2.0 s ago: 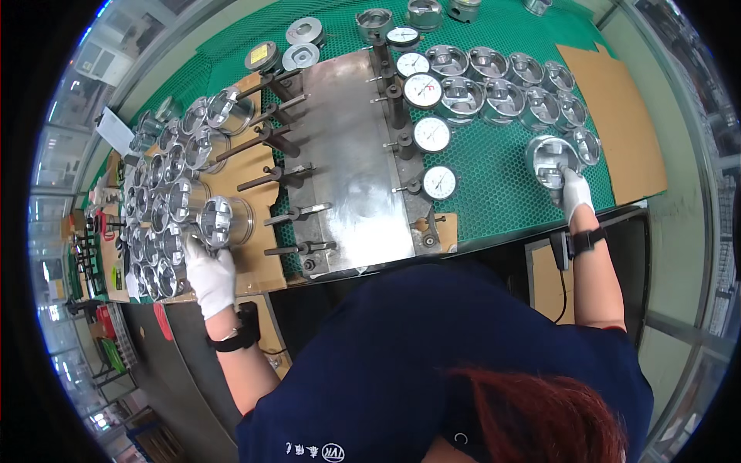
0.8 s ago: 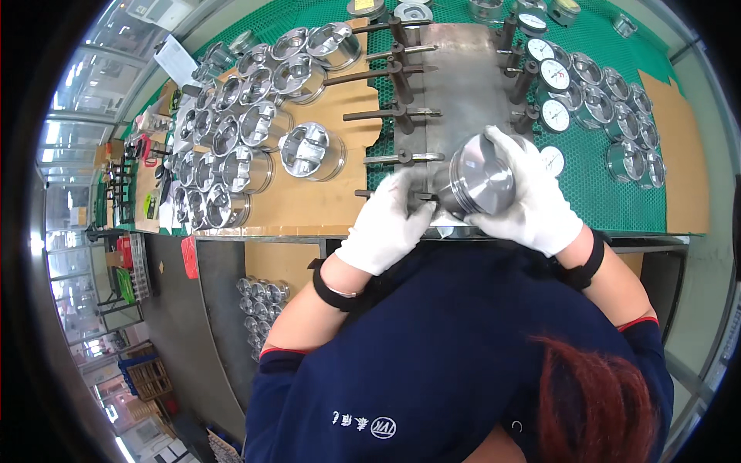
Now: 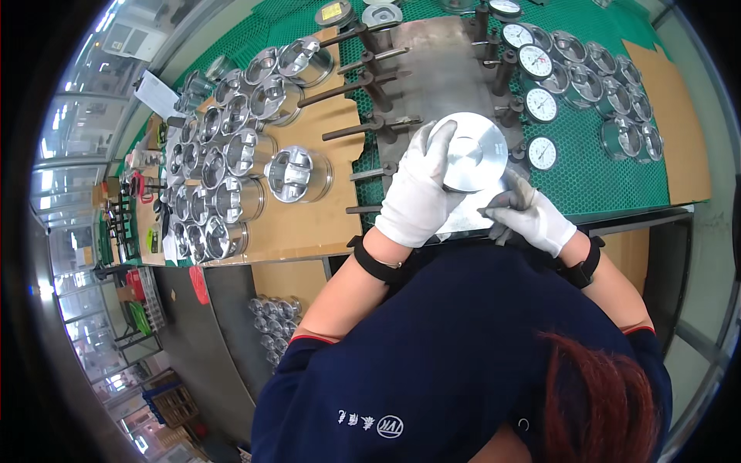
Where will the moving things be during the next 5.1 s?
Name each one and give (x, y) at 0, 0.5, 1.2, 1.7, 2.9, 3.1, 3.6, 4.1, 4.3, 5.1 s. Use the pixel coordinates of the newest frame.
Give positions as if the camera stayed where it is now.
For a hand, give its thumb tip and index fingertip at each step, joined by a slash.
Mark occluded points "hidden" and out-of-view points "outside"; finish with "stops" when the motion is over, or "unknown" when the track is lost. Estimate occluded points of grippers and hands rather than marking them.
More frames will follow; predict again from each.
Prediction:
silver piston: (469, 153) (516, 165) (576, 185) (586, 137) (594, 125) stops
silver piston: (298, 175) (298, 175) (298, 175) (295, 174) (467, 179) (473, 175) (467, 150) (469, 149) (486, 174) (566, 144)
right hand: (493, 214)/(497, 169) (490, 214)/(498, 165) (605, 174)/(570, 167) (596, 139)/(586, 149) (468, 218)/(471, 134) (494, 221)/(502, 171) (490, 216)/(495, 168) (488, 217)/(495, 168) (505, 211)/(511, 147) (577, 143)/(565, 147)

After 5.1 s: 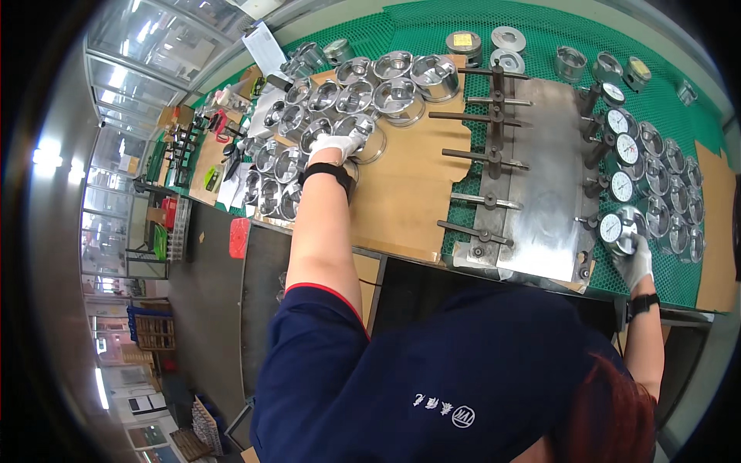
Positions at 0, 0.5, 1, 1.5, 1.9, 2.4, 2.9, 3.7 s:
silver piston: (626, 229) (633, 213) (633, 207) stops
silver piston: hidden (379, 188) (466, 229) (562, 232) (563, 214) (564, 205) (580, 242) (680, 286)
silver piston: (360, 138) (370, 147) (380, 159) stops
left hand: (361, 135)/(322, 137) (377, 179)/(363, 152) (470, 240)/(437, 179) (533, 260)/(546, 194) (549, 245)/(560, 184) (545, 241)/(558, 174) (558, 233)/(561, 207) (349, 179)/(329, 173)
right hand: (636, 231)/(625, 232) (636, 216)/(628, 213) (602, 258)/(607, 208) (554, 266)/(570, 200) (557, 271)/(573, 228) (554, 269)/(569, 229) (573, 272)/(588, 219) (689, 292)/(686, 292)

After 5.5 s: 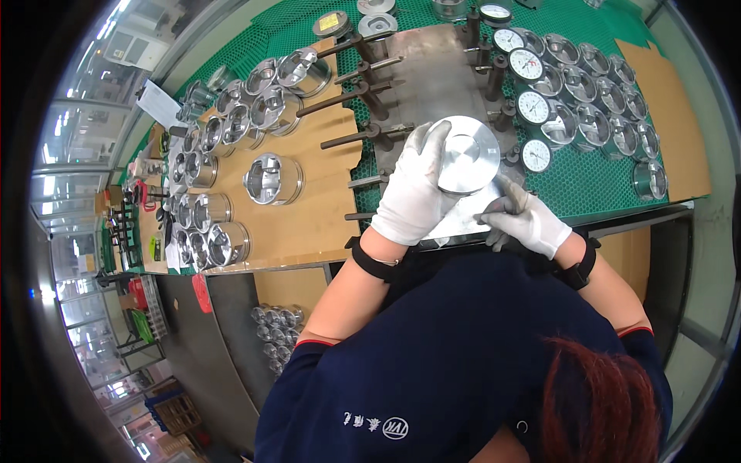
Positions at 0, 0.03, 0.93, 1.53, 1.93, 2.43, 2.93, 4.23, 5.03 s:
silver piston: (464, 154) (465, 154) (529, 204) (622, 182) (627, 180) (627, 180) (627, 180) (627, 180) hidden
silver piston: (273, 179) (273, 179) (273, 179) (272, 178) (301, 199) (465, 185) (466, 161) (466, 152) (630, 187)
left hand: (468, 189)/(449, 123) (467, 189)/(449, 122) (479, 198)/(483, 169) (291, 175)/(272, 173) (272, 189)/(287, 182) (426, 219)/(418, 163) (468, 198)/(451, 132) (462, 190)/(450, 124) (222, 214)/(203, 199)
right hand: (489, 220)/(493, 175) (489, 220)/(492, 175) (540, 203)/(534, 154) (632, 184)/(624, 184) (601, 173)/(599, 150) (466, 220)/(466, 144) (490, 223)/(494, 179) (488, 221)/(492, 174) (644, 195)/(642, 182)

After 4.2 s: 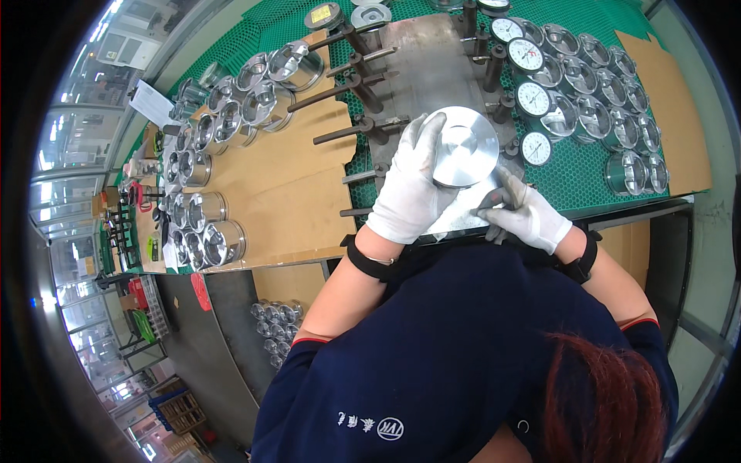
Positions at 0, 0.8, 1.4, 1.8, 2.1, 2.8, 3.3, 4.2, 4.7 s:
silver piston: (462, 147) (631, 181) (588, 170) stops
bunch of three silver pistons: (207, 228) (199, 239) (217, 231) (272, 210) (285, 196) stops
bunch of three silver pistons: hidden hidden hidden (175, 218) (175, 218) (195, 196) (192, 195) (188, 194) (214, 205)
left hand: (459, 183)/(446, 116) (217, 214)/(196, 199) (221, 225)/(211, 215) (288, 201)/(276, 184) (283, 184)/(261, 155) (205, 208)/(194, 205) (199, 195)/(191, 166) (205, 195)/(202, 176) (225, 209)/(221, 188)
right hand: (486, 216)/(490, 166) (645, 188)/(643, 174) (608, 167)/(600, 165) (623, 172)/(619, 167) (641, 187)/(640, 177) (639, 213)/(636, 208) (626, 188)/(629, 179) (640, 207)/(639, 200) (633, 192)/(631, 185)

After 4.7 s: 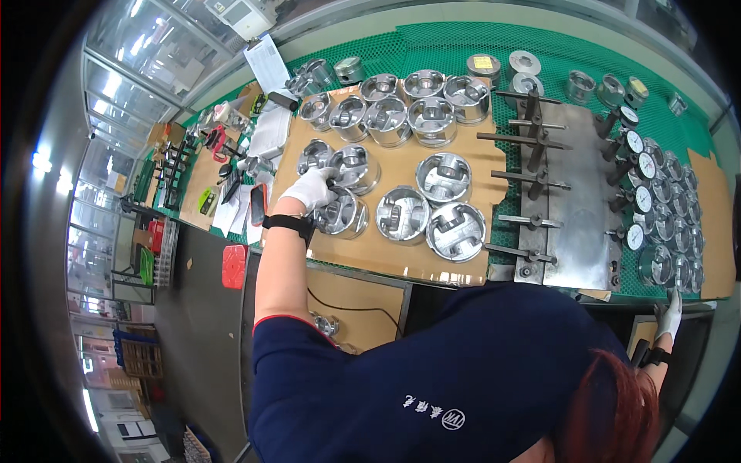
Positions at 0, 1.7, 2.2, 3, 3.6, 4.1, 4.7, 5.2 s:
silver piston: hidden (671, 242) (675, 247) (637, 405) (599, 394) (607, 394) stops
silver piston: hidden (665, 224) (665, 224) (642, 255) (658, 310) (628, 378) (603, 364) (603, 364)
silver piston: hidden (664, 220) (624, 206) hidden hidden hidden hidden hidden
silver piston: hidden (675, 276) (676, 284) (619, 429) (578, 412) (586, 408) stops
silver piston: (656, 265) (656, 265) (660, 273) (619, 410) (583, 392) (592, 393) stops
bunch of three silver pistons: (336, 185) (443, 205) (443, 205) hidden hidden hidden hidden hidden
left hand: (335, 196)/(335, 174) (661, 277)/(666, 252) (632, 188)/(622, 170) (643, 244)/(646, 213) (679, 298)/(676, 262) (631, 376)/(640, 365) (624, 359)/(634, 349) (681, 206)/(687, 187)
right hand: (676, 293)/(674, 287) (656, 259)/(670, 248) (663, 271)/(674, 254) (620, 412)/(636, 406) (583, 396)/(591, 398) (584, 445)/(589, 444) (559, 462)/(560, 462) (675, 362)/(680, 357)

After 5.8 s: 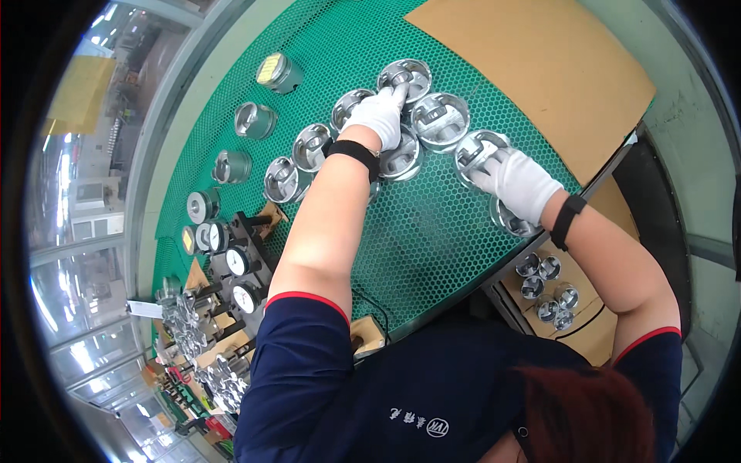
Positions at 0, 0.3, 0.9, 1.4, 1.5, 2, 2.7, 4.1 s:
silver piston: (515, 212) (480, 203) (457, 191) (589, 332) (598, 340) (600, 326) (581, 302) (578, 311)
silver piston: (482, 157) (501, 139) (509, 144) (645, 330) (639, 350) (623, 341) (603, 318) (599, 322)
silver piston: (440, 120) (440, 120) (448, 125) (640, 292) (641, 313) (630, 317) (609, 297) (605, 302)
bunch of three silver pistons: (386, 116) (386, 116) (382, 114) (386, 130) (412, 142) (626, 277) (587, 254) (586, 172)
left hand: (391, 129)/(402, 84) (392, 124)/(397, 97) (388, 134)/(388, 91) (394, 137)/(396, 101) (414, 149)/(419, 109) (630, 282)/(628, 261) (585, 260)/(590, 259) (575, 185)/(587, 176)
right hand: (499, 190)/(470, 169) (493, 171)/(484, 136) (463, 166)/(456, 143) (615, 329)/(630, 305) (620, 339)/(633, 320) (612, 326)/(623, 320) (590, 304)/(602, 303) (585, 312)/(600, 308)

